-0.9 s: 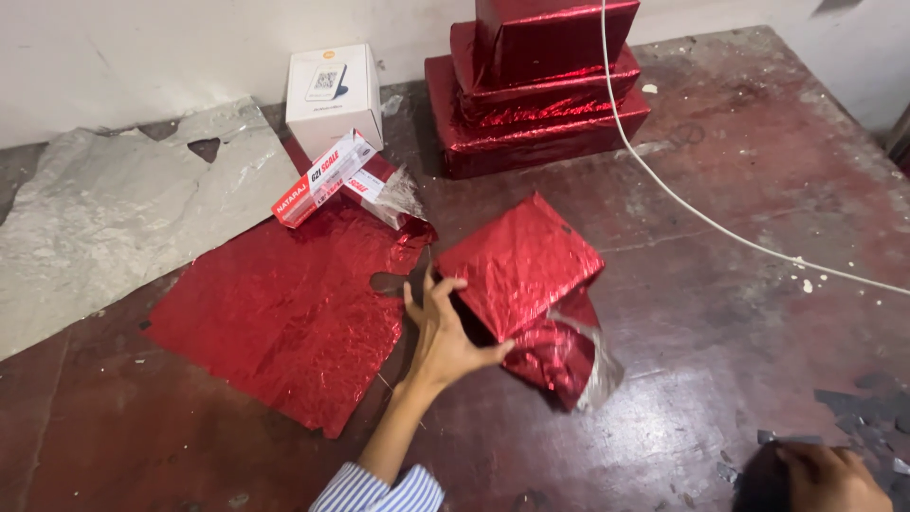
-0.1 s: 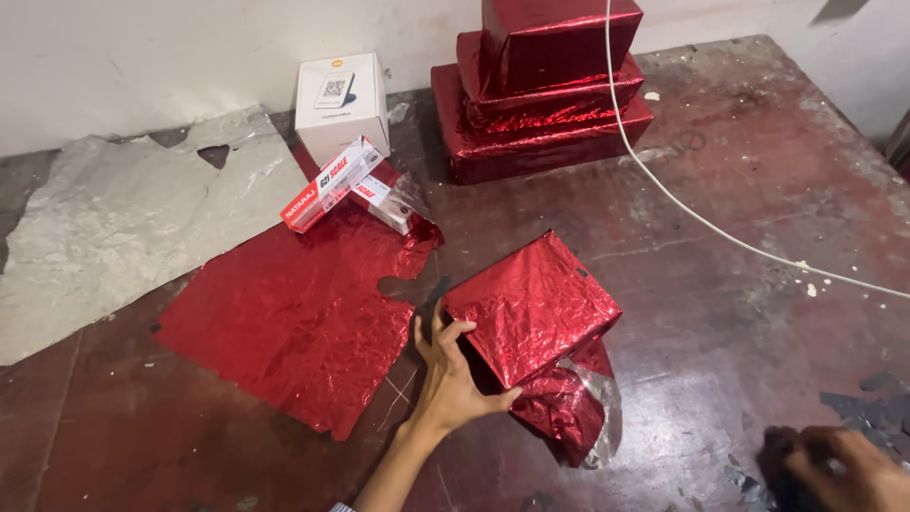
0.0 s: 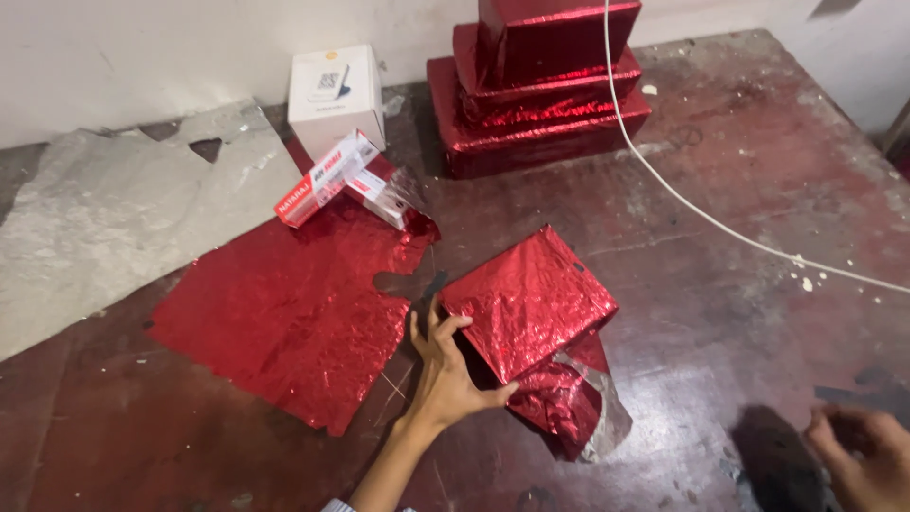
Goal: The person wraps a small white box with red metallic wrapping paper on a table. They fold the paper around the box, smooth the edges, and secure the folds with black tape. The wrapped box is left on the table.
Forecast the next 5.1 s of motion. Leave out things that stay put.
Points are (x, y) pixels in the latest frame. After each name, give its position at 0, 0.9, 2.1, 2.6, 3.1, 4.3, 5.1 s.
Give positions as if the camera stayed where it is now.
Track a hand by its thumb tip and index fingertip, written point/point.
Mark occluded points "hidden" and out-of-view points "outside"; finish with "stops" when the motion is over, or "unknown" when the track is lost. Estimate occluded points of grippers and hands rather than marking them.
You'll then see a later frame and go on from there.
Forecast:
small box wrapped in red metallic paper: (528, 303) (524, 302) (526, 300) (524, 302) (526, 304) (530, 301) (505, 294)
piece of black tape: hidden hidden hidden hidden hidden (615, 380) (592, 327)
left hand: (515, 387)/(460, 315) (515, 389)/(458, 316) (514, 385)/(461, 316) (514, 386)/(461, 318) (516, 388)/(461, 315) (527, 380)/(453, 291) (530, 354)/(483, 203)
right hand: (803, 422)/(811, 417) (790, 463)/(796, 454) (786, 443)/(789, 426) (791, 442)/(804, 425) (842, 433)/(850, 436) (627, 357)/(602, 353) (632, 366)/(626, 328)

